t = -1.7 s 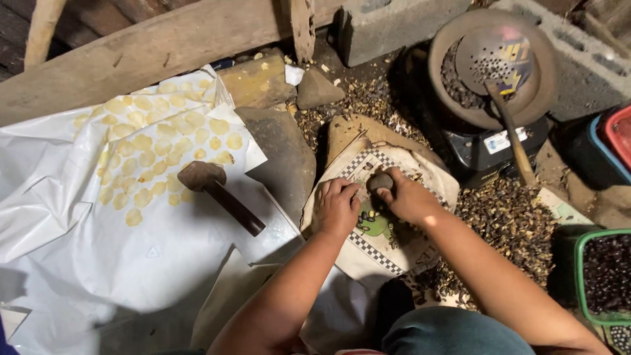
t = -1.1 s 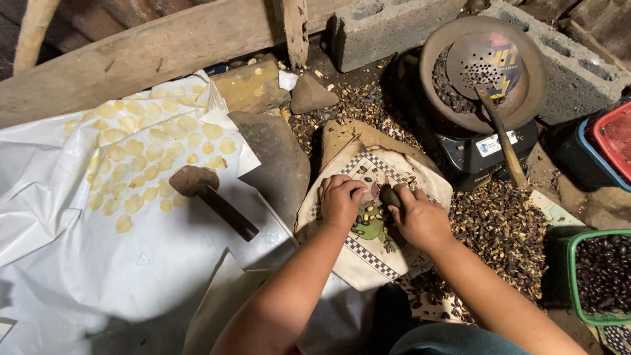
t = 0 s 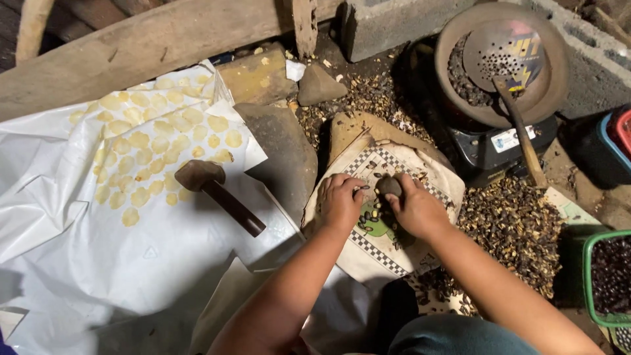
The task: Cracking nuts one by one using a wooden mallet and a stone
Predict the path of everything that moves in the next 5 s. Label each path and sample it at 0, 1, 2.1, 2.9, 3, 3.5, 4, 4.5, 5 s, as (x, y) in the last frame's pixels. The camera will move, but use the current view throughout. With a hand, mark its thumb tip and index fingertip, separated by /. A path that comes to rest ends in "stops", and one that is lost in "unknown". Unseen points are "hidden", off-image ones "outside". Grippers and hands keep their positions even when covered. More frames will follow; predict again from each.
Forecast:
round grey stone: (389, 186) (372, 182) (378, 166) (413, 179) stops
handful of yellow nut kernels: hidden hidden hidden (372, 217) (372, 217) (374, 212) (376, 207) (351, 238) (347, 240)
left hand: (361, 193)/(361, 186) (349, 200)/(352, 185) (343, 204)/(346, 181) (337, 207)/(344, 184) (339, 207)/(344, 185) (372, 213)/(376, 208) (363, 206)/(366, 204) (353, 235)/(359, 234) (351, 234)/(351, 237)
right hand: (391, 201)/(395, 182) (372, 193)/(380, 176) (378, 175)/(386, 158) (462, 219)/(469, 219) (467, 245)/(472, 248) (393, 224)/(392, 220) (414, 219)/(411, 214) (392, 218)/(387, 212) (392, 213)/(393, 212)

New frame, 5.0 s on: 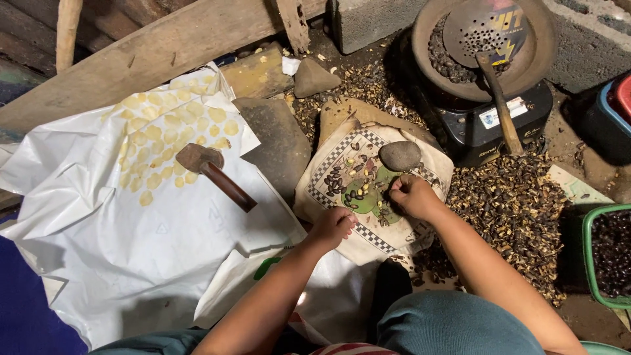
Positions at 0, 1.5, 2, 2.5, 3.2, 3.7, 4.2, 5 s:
handful of yellow nut kernels: (345, 221) (350, 194) (360, 199) (353, 214) (336, 220) (331, 213) (334, 211) (250, 204)
left hand: (352, 218)/(355, 222) (357, 204)/(364, 198) (368, 190)/(369, 194) (357, 211)/(367, 208) (340, 196)/(344, 211) (324, 188)/(343, 197) (336, 193)/(344, 199) (278, 184)/(275, 200)
right hand: (394, 196)/(395, 196) (380, 201)/(377, 195) (378, 195)/(382, 207) (376, 196)/(395, 208) (357, 179)/(354, 173) (362, 175)/(363, 171) (359, 200)/(355, 192) (406, 156)/(402, 152)

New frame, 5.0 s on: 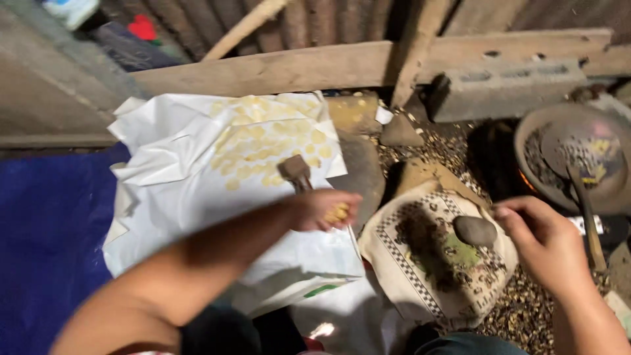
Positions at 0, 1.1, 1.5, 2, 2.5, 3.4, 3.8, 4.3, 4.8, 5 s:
mallet with brown handle: (299, 177) (329, 164) (314, 175) (306, 178) (306, 185) (268, 173) (285, 172) (272, 161) (277, 169) (266, 156)
left hand: (357, 199)/(350, 213) (280, 180)/(278, 177) (272, 183)/(264, 163) (261, 188)/(259, 188) (258, 190)/(254, 190) (248, 185)/(247, 189) (228, 191)/(227, 188) (238, 176)/(239, 179) (222, 186)/(220, 183) (220, 185)/(221, 184)
right hand: (505, 217)/(499, 212) (303, 179)/(319, 178) (301, 188)/(318, 179) (290, 189)/(308, 185) (292, 196)/(309, 194) (231, 176)/(231, 167) (268, 186)/(289, 180) (252, 175)/(271, 171) (261, 181)/(281, 173) (245, 171)/(266, 168)

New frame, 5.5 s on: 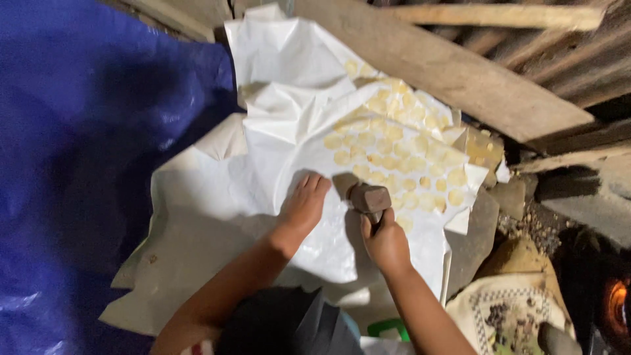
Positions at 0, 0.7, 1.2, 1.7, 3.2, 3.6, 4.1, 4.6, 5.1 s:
mallet with brown handle: (373, 209) (365, 210) (362, 201) (376, 186) (409, 262) (406, 259) (408, 263) (415, 286) (588, 302)
left hand: (326, 190)/(327, 185) (319, 201)/(315, 199) (315, 197)/(312, 197) (321, 196)/(319, 179) (288, 158)/(295, 160) (286, 202)/(295, 186) (294, 171)/(301, 168) (322, 194)/(321, 191) (412, 239)/(411, 235)
right hand: (364, 220)/(383, 218) (354, 222)/(374, 219) (353, 220)/(359, 227) (363, 200)/(374, 208) (398, 274)/(414, 267) (395, 273)/(411, 265) (397, 276)/(411, 273) (403, 300)/(414, 303) (550, 303)/(551, 292)

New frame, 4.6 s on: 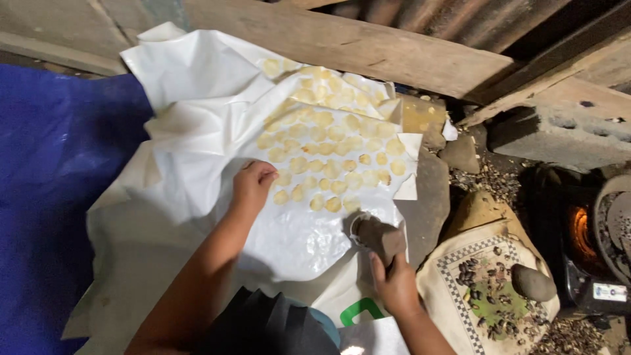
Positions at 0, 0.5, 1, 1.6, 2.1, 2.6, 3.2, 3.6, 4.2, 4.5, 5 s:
mallet with brown handle: (383, 244) (522, 212) (414, 197) (489, 211) (399, 190) (457, 201) (418, 220) (404, 223) (503, 239) (388, 236) (391, 236)
left hand: (275, 178)/(272, 174) (375, 200)/(374, 197) (334, 184)/(334, 185) (363, 203)/(363, 197) (299, 176)/(306, 178) (371, 216)/(373, 201) (323, 188)/(324, 191) (345, 226)/(345, 222) (368, 223)/(367, 220) (316, 193)/(323, 182) (207, 168)/(191, 148)
right hand: (373, 260)/(386, 260) (487, 225)/(487, 215) (400, 204)/(416, 215) (459, 226)/(442, 231) (388, 200)/(404, 211) (447, 211)/(442, 226) (400, 229)/(415, 242) (391, 231)/(409, 239) (474, 248)/(470, 241) (379, 247)/(397, 247) (385, 248)/(397, 252)

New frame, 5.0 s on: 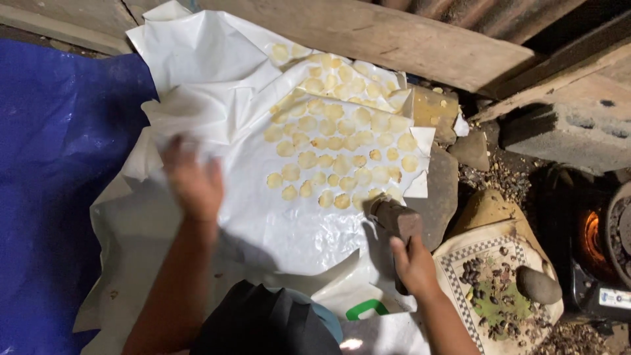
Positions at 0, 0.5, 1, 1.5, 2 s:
mallet with brown handle: (401, 232) (399, 220) (399, 220) (402, 224) (406, 216)
white plastic sheet with flattened yellow chips: (256, 197) (262, 177) (264, 137) (261, 159) (264, 126)
left hand: (216, 158)/(200, 137) (122, 151)/(125, 151) (83, 83)/(102, 92) (314, 188)/(320, 164) (326, 141)/(321, 105)
right hand: (395, 244)/(407, 248) (429, 130)/(431, 134) (462, 127)/(452, 127) (394, 248)/(407, 253) (397, 228)/(408, 229)

